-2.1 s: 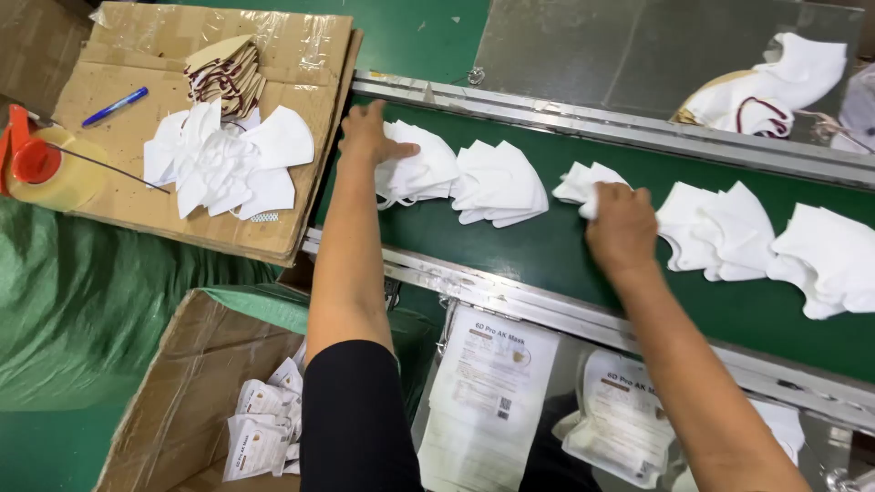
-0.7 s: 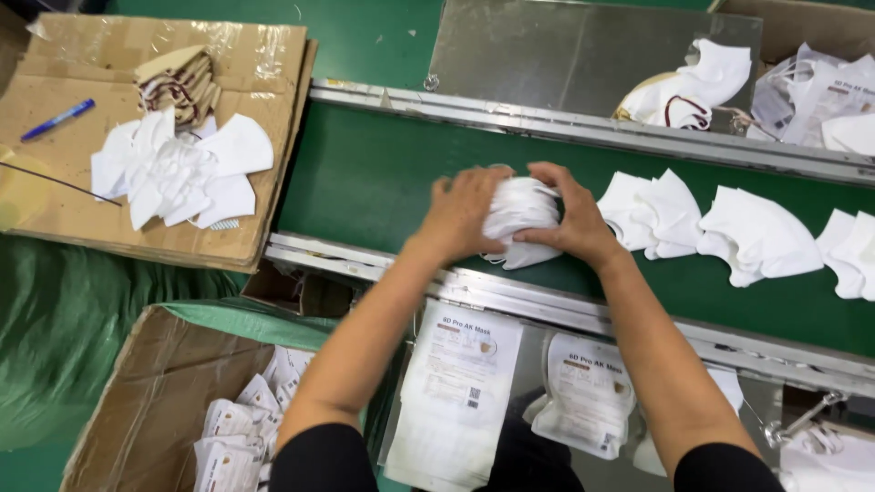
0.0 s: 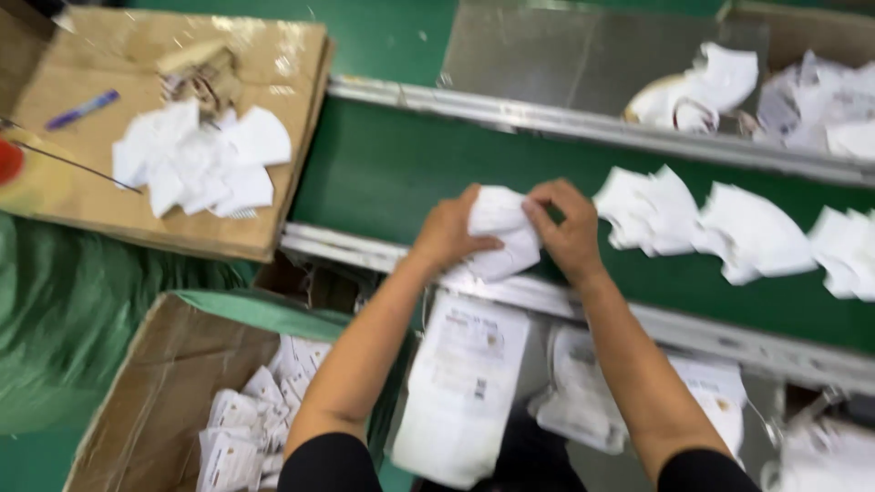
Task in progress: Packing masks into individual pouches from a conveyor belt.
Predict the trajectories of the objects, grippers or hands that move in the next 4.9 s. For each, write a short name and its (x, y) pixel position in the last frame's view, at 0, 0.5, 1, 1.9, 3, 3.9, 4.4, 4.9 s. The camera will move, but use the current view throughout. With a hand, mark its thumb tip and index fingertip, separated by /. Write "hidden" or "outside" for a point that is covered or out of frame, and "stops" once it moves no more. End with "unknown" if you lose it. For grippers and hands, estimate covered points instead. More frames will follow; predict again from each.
stack of white masks: (500, 232) (551, 399) (530, 476) (532, 470) (567, 391) (596, 359) (586, 360) (577, 414)
printed white mask pouch: (469, 366) (469, 366) (469, 366) (469, 366) (510, 466) (524, 445) (536, 429) (523, 462)
left hand: (498, 250)/(485, 193) (540, 441)/(551, 362) (524, 483)/(515, 436) (507, 449)/(517, 418) (530, 422)/(528, 403) (555, 438)/(557, 430) (574, 429)/(565, 383) (552, 452)/(539, 389)
right hand: (526, 210)/(531, 204) (538, 447)/(560, 366) (701, 458)/(692, 450) outside/(543, 438) (555, 420)/(562, 365) (590, 379)/(580, 341) (599, 415)/(576, 352) (582, 462)/(557, 405)

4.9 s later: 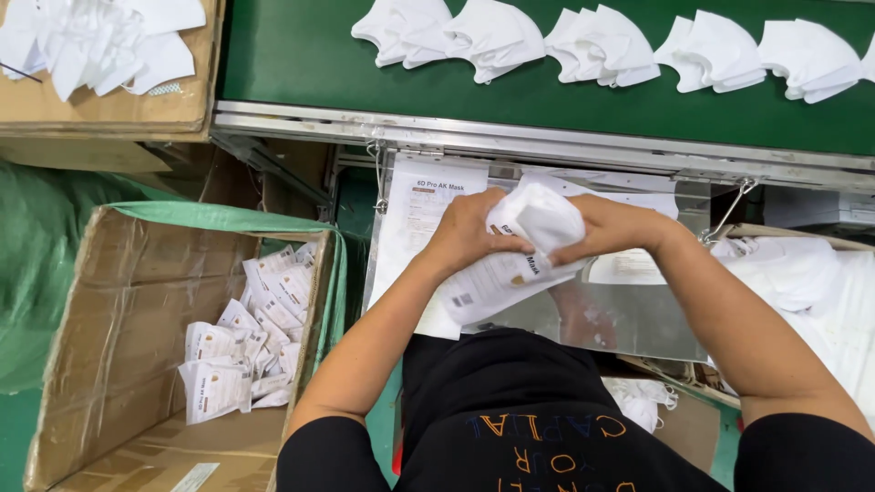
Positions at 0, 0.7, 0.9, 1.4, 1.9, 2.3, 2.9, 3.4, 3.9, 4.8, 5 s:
stack of white masks: (489, 37) (489, 37) (489, 37) (489, 37) (489, 37) (489, 37) outside outside outside (571, 51) (580, 115)
printed white mask pouch: (503, 267) (520, 280) (534, 251) (535, 265) (524, 275) (638, 218) stops
left hand: (528, 249)/(511, 203) (546, 265)/(526, 226) (548, 258)/(531, 212) (523, 222)/(517, 216) (519, 222)/(514, 220) (500, 99)/(497, 88) (362, 26)/(308, 10) (398, 6)/(417, 39) (492, 107)/outside (429, 78)/(407, 51) (423, 123)/(415, 113)
right hand: (555, 255)/(528, 217) (558, 255)/(543, 234) (569, 251)/(556, 234) (555, 239)/(547, 228) (550, 273)/(542, 260) (679, 133)/(713, 95) (532, 23)/(545, 2) (433, 93)/(443, 14) (475, 91)/outside (561, 59)/(551, 58) (546, 122)/(544, 121)

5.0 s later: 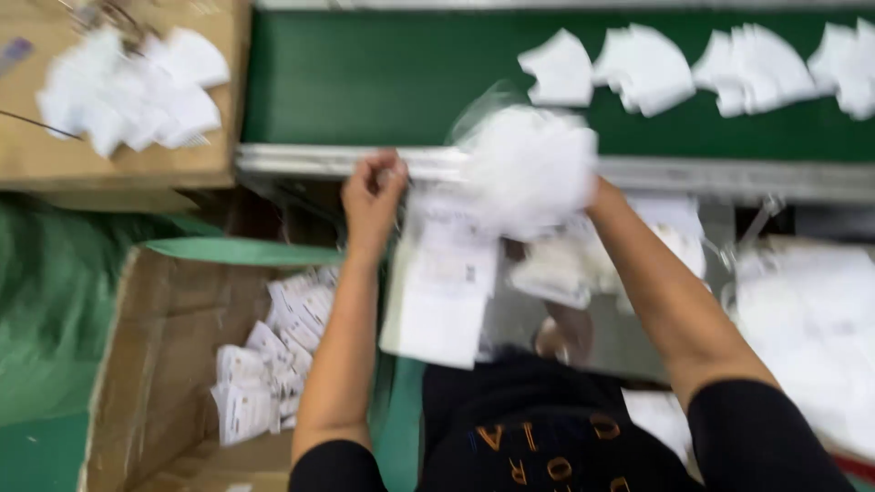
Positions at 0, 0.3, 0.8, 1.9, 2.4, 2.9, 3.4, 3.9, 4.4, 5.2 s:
stack of white masks: (526, 167) (518, 275) (514, 326) (560, 212) (530, 225) (559, 288) (514, 199) (521, 220) (481, 187) (509, 252)
printed white mask pouch: (451, 249) (451, 249) (451, 249) (441, 247) (502, 287) (471, 248) (476, 237) (462, 294) (435, 228) (496, 288)
left hand: (401, 170)/(394, 160) (455, 240)/(446, 178) (501, 340)/(497, 281) (437, 228)/(436, 219) (483, 271)/(492, 255) (485, 266)/(486, 256) (496, 270)/(496, 263) (483, 284)/(488, 275) (499, 256)/(503, 246) (502, 279)/(486, 254)
right hand: (518, 161)/(518, 159) (494, 267)/(508, 251) (507, 349)/(522, 291) (577, 221)/(576, 200) (527, 248)/(529, 211) (572, 273)/(542, 244) (533, 202)/(520, 169) (533, 230)/(515, 211) (491, 210)/(487, 173) (533, 290)/(520, 275)

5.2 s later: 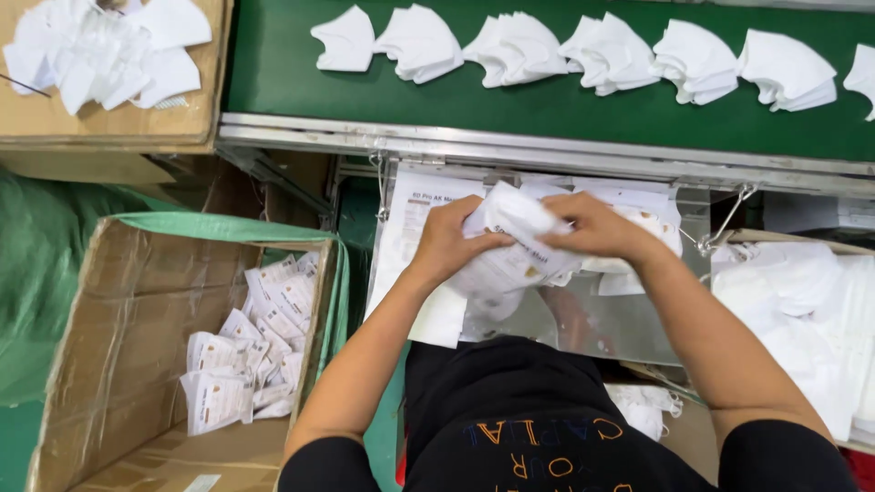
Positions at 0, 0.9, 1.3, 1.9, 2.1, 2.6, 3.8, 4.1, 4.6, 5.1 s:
stack of white masks: (499, 49) (499, 49) (499, 49) outside outside outside (443, 1) (499, 12) (533, 1) outside
printed white mask pouch: (503, 253) (485, 245) (490, 249) (563, 220) stops
left hand: (511, 242)/(494, 218) (493, 220)/(490, 220) (492, 198)/(483, 195) outside (246, 20)/outside (272, 51)/(256, 36) (396, 24)/(390, 56) (467, 49)/(450, 26) (496, 63)/(488, 8) (482, 76)/outside
right hand: (539, 256)/(526, 242) (495, 234)/(502, 226) (508, 235)/(504, 223) (581, 64)/(619, 15) (585, 37)/(587, 12) (498, 6)/outside (474, 32)/outside (546, 57)/(563, 22) (537, 75)/outside (478, 58)/(495, 13)

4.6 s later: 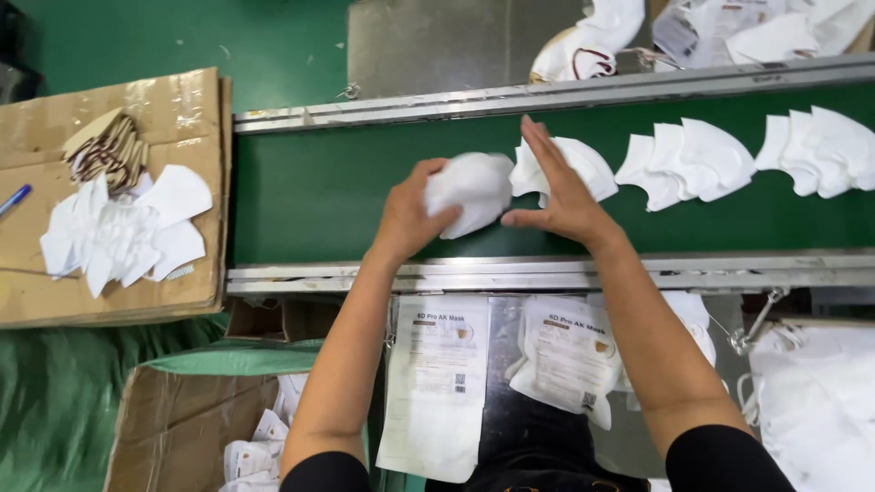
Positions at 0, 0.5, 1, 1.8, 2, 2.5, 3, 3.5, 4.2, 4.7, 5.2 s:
stack of white masks: (469, 193) (440, 192) (434, 207) (461, 439) (457, 481) (472, 433) (527, 344) (484, 363) (472, 333) (461, 329) (459, 363)
printed white mask pouch: (440, 358) (440, 358) (440, 358) (440, 358) (440, 358) (440, 358) (451, 361) (471, 389) (444, 404) (442, 345) (421, 379)
left hand: (459, 211)/(444, 162) (447, 224)/(403, 135) (453, 214)/(427, 164) (365, 330)/(361, 303) (466, 464)/(453, 379) (446, 364)/(453, 322) (435, 353)/(438, 346) (470, 380)/(463, 369) (479, 390)/(480, 382) (486, 376)/(492, 370) (488, 386)/(484, 377)
right hand: (500, 218)/(523, 132) (441, 208)/(454, 161) (433, 214)/(430, 164) (444, 395)/(448, 375) (457, 417)/(475, 394) (501, 411)/(501, 367) (543, 325)/(541, 285) (495, 355)/(489, 315) (499, 324)/(481, 289) (493, 323)/(481, 284) (504, 366)/(473, 307)

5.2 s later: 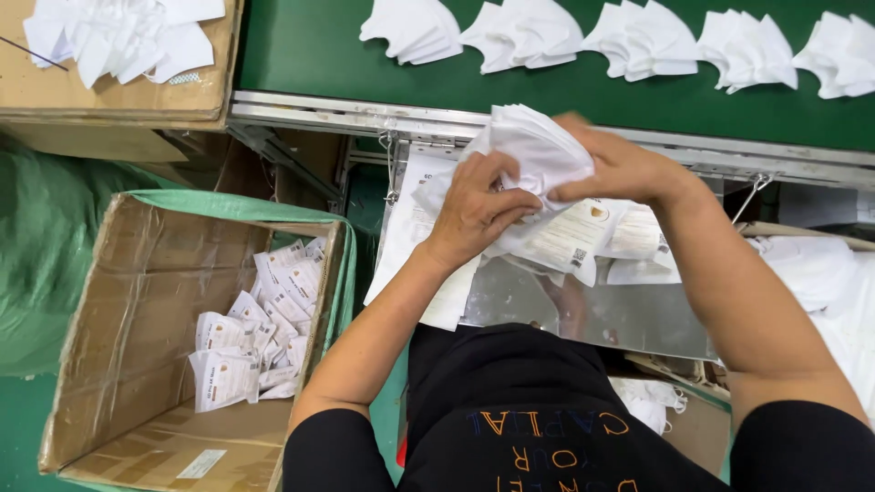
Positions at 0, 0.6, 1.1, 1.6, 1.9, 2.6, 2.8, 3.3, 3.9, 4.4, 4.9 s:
stack of white masks: (537, 153) (527, 215) (540, 218) hidden hidden hidden hidden hidden hidden hidden hidden
stack of white masks: (526, 34) (526, 34) (526, 34) (526, 34) (526, 34) (475, 29) (458, 25) (394, 22) (522, 21) (538, 38) (572, 22)
printed white mask pouch: (472, 202) (501, 254) (528, 260) (511, 240) (512, 246) (638, 206) stops
left hand: (535, 217)/(535, 203) (525, 242)/(500, 195) (548, 250)/(534, 213) (504, 207)/(500, 207) (503, 195)/(502, 199) (363, 22)/(293, 8) (332, 2)/(287, 12) (366, 48)/(352, 45) (514, 102)/(511, 22) (517, 93)/(526, 25) (533, 66)/outside
right hand: (554, 198)/(531, 141) (551, 244)/(535, 223) (558, 264)/(551, 252) (506, 222)/(505, 206) (550, 253)/(538, 241) (625, 48)/(641, 24) (538, 74)/(568, 18) (459, 35)/(468, 12) (496, 112)/outside (510, 86)/(534, 11) (550, 43)/(561, 29)

